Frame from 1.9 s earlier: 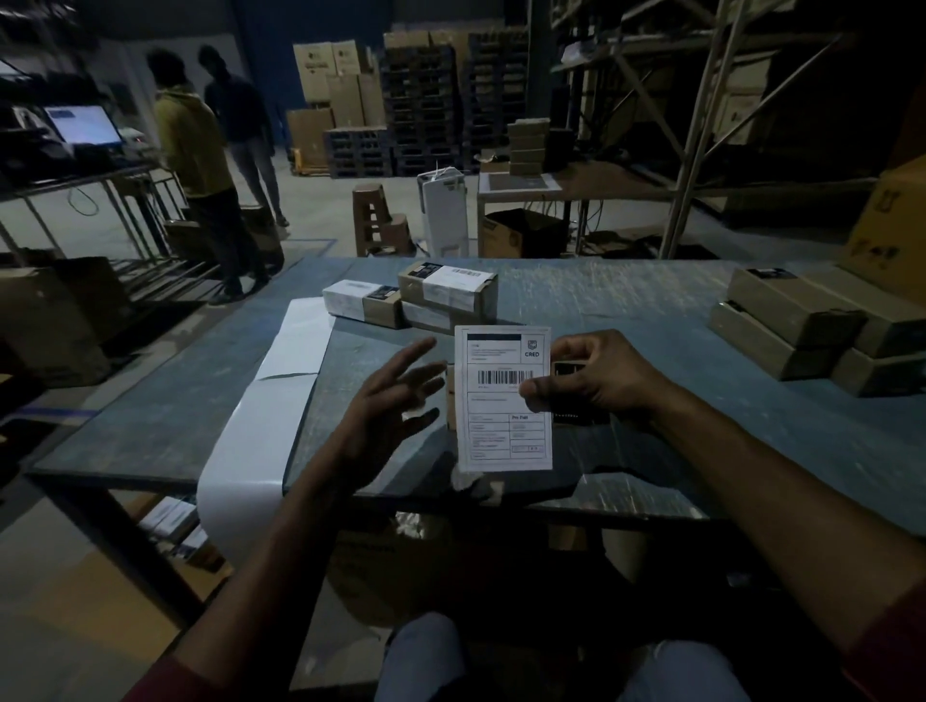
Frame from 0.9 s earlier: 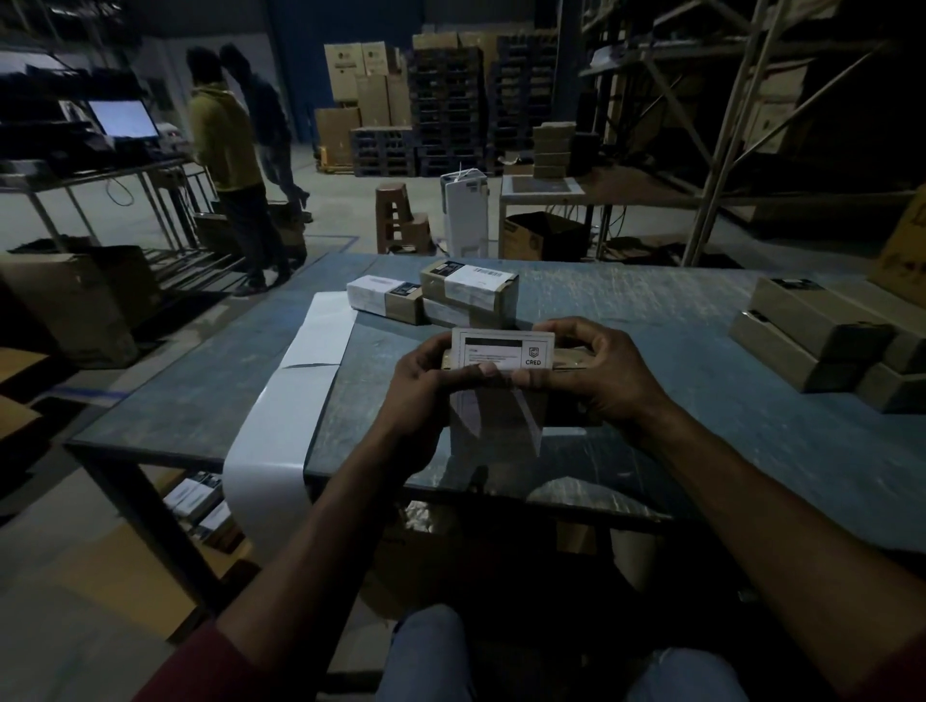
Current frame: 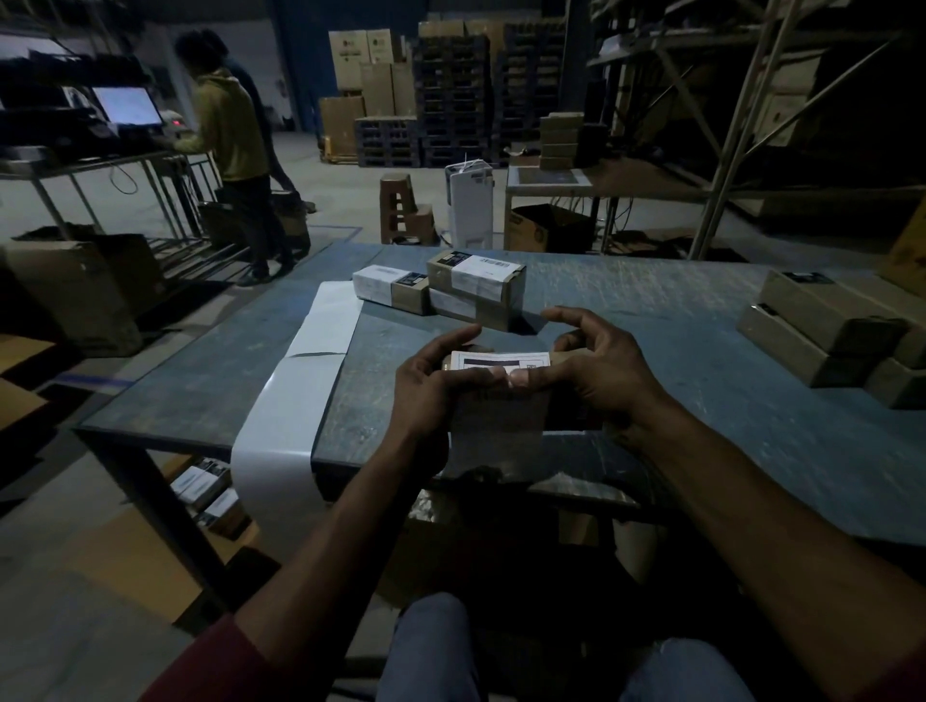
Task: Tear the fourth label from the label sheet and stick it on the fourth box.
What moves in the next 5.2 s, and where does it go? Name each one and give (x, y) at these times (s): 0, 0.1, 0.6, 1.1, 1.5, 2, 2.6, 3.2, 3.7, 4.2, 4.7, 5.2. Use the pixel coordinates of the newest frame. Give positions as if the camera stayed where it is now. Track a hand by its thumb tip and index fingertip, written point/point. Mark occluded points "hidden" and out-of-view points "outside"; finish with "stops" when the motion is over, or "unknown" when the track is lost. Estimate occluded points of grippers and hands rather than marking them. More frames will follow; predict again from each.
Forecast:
small cardboard box with black sticker: (521, 394) (523, 394) (519, 397) (531, 388) (534, 373) (539, 384) (535, 388) (537, 395) (536, 388) (532, 399) (539, 399) (544, 406)
white barcode shipping label: (498, 408) (501, 411) (501, 415) (520, 398) (519, 378) (523, 388) (517, 388) (519, 395) (519, 384) (518, 397) (522, 392) (527, 396)
left hand: (491, 378)/(482, 333) (491, 375)/(483, 331) (480, 361)/(478, 335) (473, 339)/(486, 321) (468, 335)/(488, 339) (500, 366)/(495, 354) (502, 387)/(499, 363) (505, 389)/(502, 377) (497, 361)/(496, 360) (522, 378)/(497, 395) (524, 394)/(492, 362) (515, 457)/(480, 337)
right hand: (518, 374)/(540, 313) (533, 362)/(548, 311) (527, 357)/(554, 314) (552, 343)/(556, 350) (547, 334)/(561, 326) (544, 386)/(555, 352) (541, 395)/(546, 362) (551, 400)/(545, 363) (541, 373)/(557, 360) (539, 388)/(557, 370) (545, 408)/(561, 371) (557, 453)/(553, 363)

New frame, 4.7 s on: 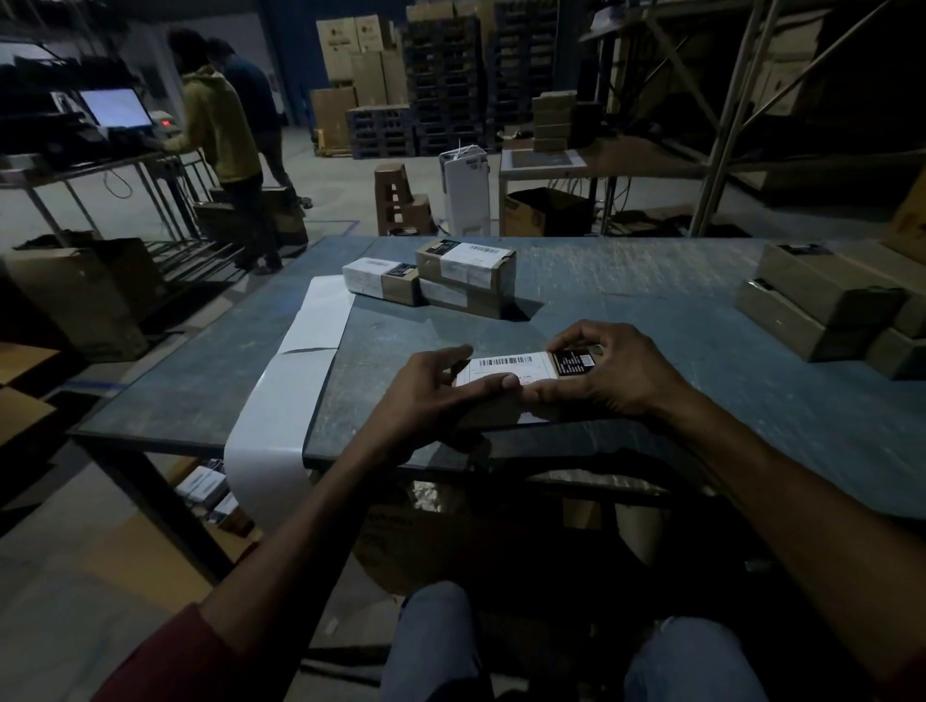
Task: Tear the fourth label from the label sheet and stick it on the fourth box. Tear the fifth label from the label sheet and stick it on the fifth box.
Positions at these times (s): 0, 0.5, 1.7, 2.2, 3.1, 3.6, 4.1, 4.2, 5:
small cardboard box with black sticker: (527, 385) (532, 392) (539, 393) (537, 389) (359, 226) (369, 255) stops
white barcode shipping label: (508, 379) (513, 383) (518, 387) (521, 387) (347, 220) (356, 251) stops
left hand: (511, 381)/(480, 350) (504, 445)/(467, 325) (500, 413)/(509, 369) (482, 363)/(493, 358) (347, 345)/(352, 332) (344, 344)/(347, 332) (364, 340)/(369, 333) (399, 336)/(401, 330) (636, 374)/(621, 387)
right hand: (532, 394)/(549, 356) (545, 439)/(541, 348) (556, 409)/(542, 385) (550, 359)/(545, 338) (348, 238)/(360, 203) (362, 264)/(375, 237) (418, 294)/(422, 288) (470, 314)/(478, 307) (793, 301)/(848, 282)

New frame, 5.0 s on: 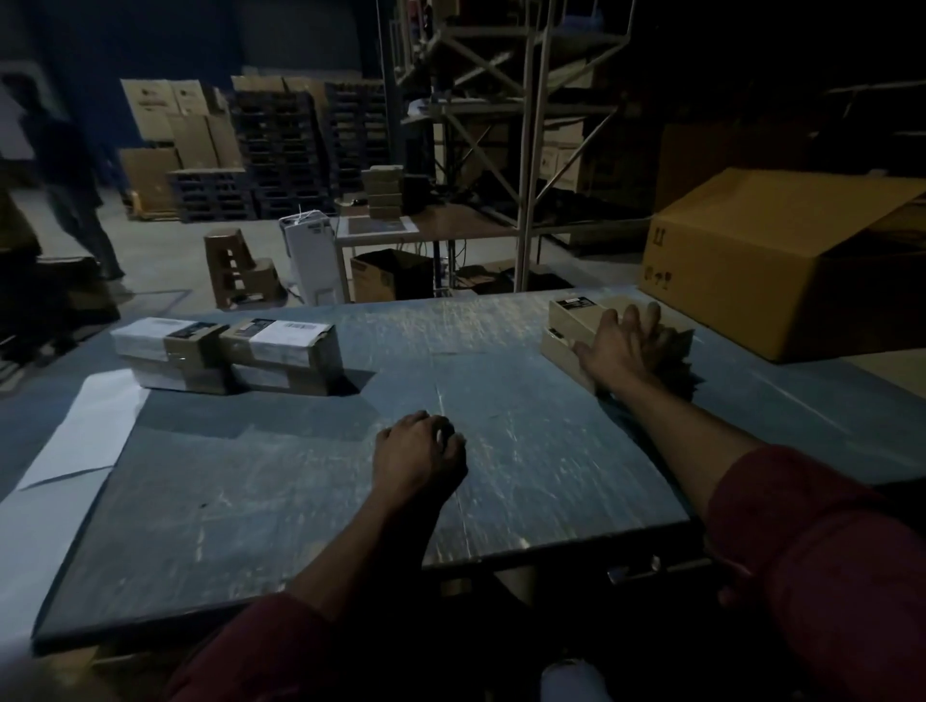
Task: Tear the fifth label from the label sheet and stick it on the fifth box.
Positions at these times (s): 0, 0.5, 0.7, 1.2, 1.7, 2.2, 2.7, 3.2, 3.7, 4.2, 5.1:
small cardboard box with black sticker: (593, 326) (585, 331) (540, 354) (322, 428) (301, 450) (307, 442) stops
white barcode shipping label: hidden hidden hidden hidden hidden hidden hidden (53, 496) (56, 502) (55, 508) (36, 512)
long white label sheet strip: (43, 514) (43, 514) (43, 514) (43, 514) (13, 520) (61, 564) (56, 567) (71, 553) (78, 550) (84, 563) (58, 569)
left hand: (457, 435)/(446, 451) (459, 435)/(447, 449) (441, 427)/(431, 415) (199, 439)/(198, 432) (102, 498)/(71, 529) (28, 551)/(31, 526) outside (34, 501)/(23, 483) (49, 503)/(36, 518) (45, 497)/(37, 504) outside
right hand: (574, 347)/(608, 327) (571, 340)/(586, 311) (515, 365)/(535, 329) (335, 449)/(337, 400) (238, 460)/(230, 427) (47, 535)/(52, 481) (41, 500)/(10, 496) (131, 335)/(112, 340) (61, 433)/(69, 381) (64, 360)/(60, 352) (29, 555)/(28, 537)

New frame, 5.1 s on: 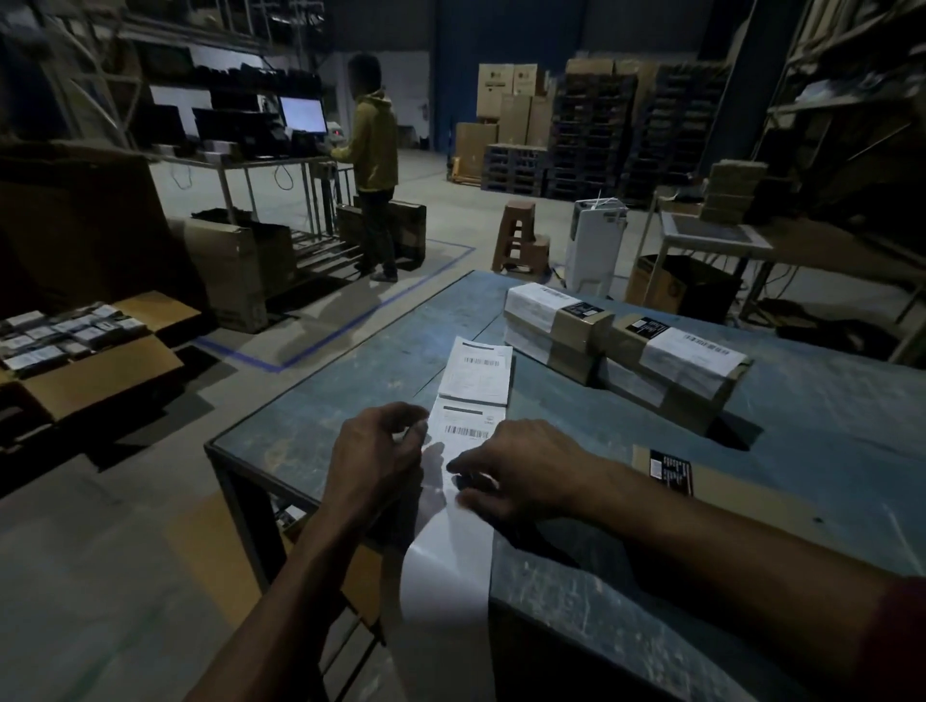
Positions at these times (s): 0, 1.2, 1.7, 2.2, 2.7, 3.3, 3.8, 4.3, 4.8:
white barcode shipping label: (463, 446) (496, 446) (498, 439) (498, 444) (501, 442) (498, 441) (480, 394) (485, 370) (487, 362)
long white label sheet strip: (453, 499) (455, 494) (464, 500) (456, 504) (457, 502) (455, 505) (445, 492) (428, 452) (436, 432)
left hand: (421, 418)/(424, 408) (427, 455)/(437, 438) (462, 432)/(469, 420) (468, 427)/(472, 421) (460, 438)/(464, 439) (461, 440)/(464, 439) (426, 442)/(422, 444) (405, 421)/(387, 378) (484, 449)/(441, 411)
right hand: (458, 488)/(451, 465) (466, 424)/(460, 416) (463, 416)/(458, 418) (473, 399)/(478, 427) (481, 413)/(476, 428) (468, 412)/(470, 424) (509, 355)/(502, 370) (508, 316)/(511, 327) (503, 305)/(507, 314)

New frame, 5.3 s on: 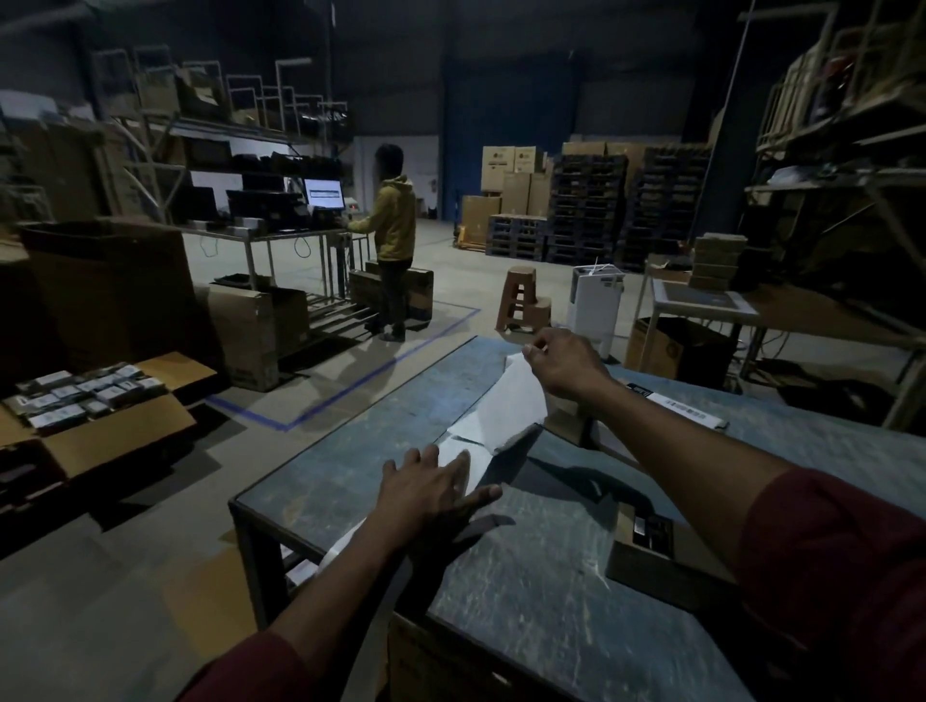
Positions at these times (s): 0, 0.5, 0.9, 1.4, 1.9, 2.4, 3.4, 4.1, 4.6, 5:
small cardboard box with black sticker: (679, 562) (679, 562) (679, 562) (679, 562) (679, 562) (815, 620) (859, 659) (815, 640) (804, 637) (785, 619)
white barcode shipping label: (511, 404) (543, 394) (533, 413) (608, 460) (777, 504) (757, 563) (746, 570) (751, 574) (747, 570) (743, 567)
long white label sheet strip: (441, 470) (451, 471) (414, 511) stops
left hand: (499, 488)/(462, 462) (504, 463)/(466, 459) (498, 388)/(519, 437) (575, 445)/(587, 443) (726, 469)/(662, 424) (692, 606)/(659, 495) (704, 618)/(690, 496) (683, 608)/(689, 533) (657, 604)/(683, 525) (645, 595)/(680, 522)
right hand: (523, 344)/(528, 354) (566, 341)/(571, 348) (543, 416)/(546, 411) (669, 432)/(669, 438) (810, 496)/(823, 484) (783, 548)/(811, 528) (776, 561)/(809, 536) (773, 563)/(806, 539) (762, 561)/(806, 532) (762, 567)/(803, 532)

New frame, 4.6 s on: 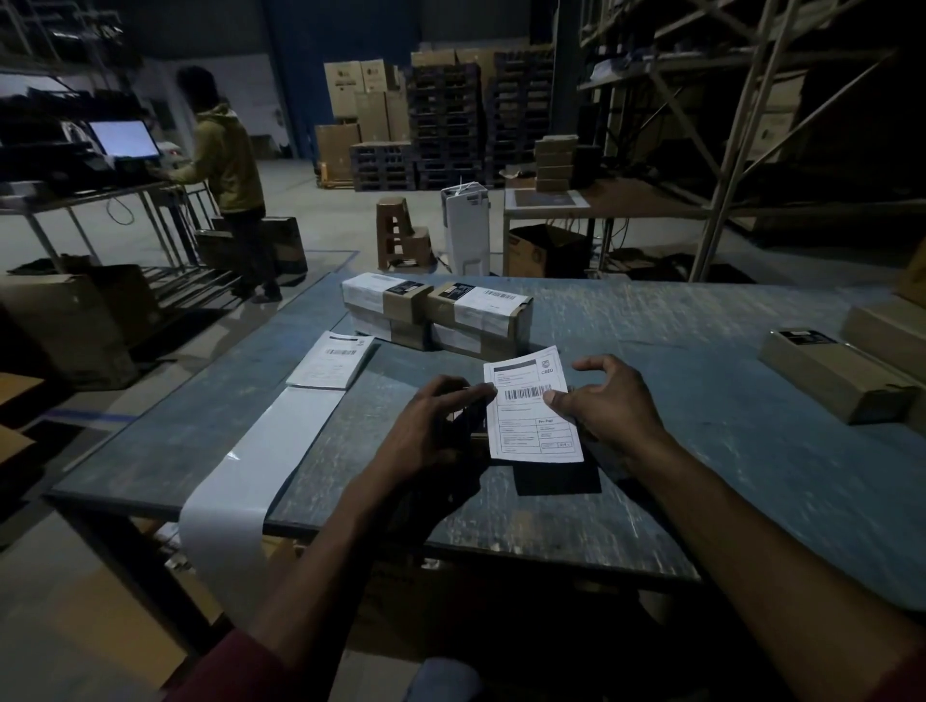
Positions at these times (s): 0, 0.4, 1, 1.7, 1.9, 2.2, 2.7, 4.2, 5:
small cardboard box with black sticker: (514, 427) (514, 424) (516, 424) (517, 421) (520, 407) (520, 404) (513, 394) (507, 367) (529, 396)
white barcode shipping label: (531, 405) (531, 405) (532, 413) (528, 421) (536, 416) (537, 410) (527, 405) (530, 384) (555, 413)
left hand: (463, 451)/(484, 386) (462, 449)/(484, 385) (466, 450)/(484, 386) (474, 440)/(477, 363) (488, 428)/(470, 325) (488, 401)/(444, 317) (523, 378)/(438, 324) (509, 339)/(441, 313) (497, 350)/(496, 333)
right hand: (542, 396)/(573, 366) (543, 401)/(572, 366) (538, 403)/(578, 373) (552, 375)/(550, 382) (543, 404)/(541, 382) (556, 411)/(554, 373) (540, 402)/(537, 346) (541, 334)/(564, 289) (562, 339)/(551, 326)

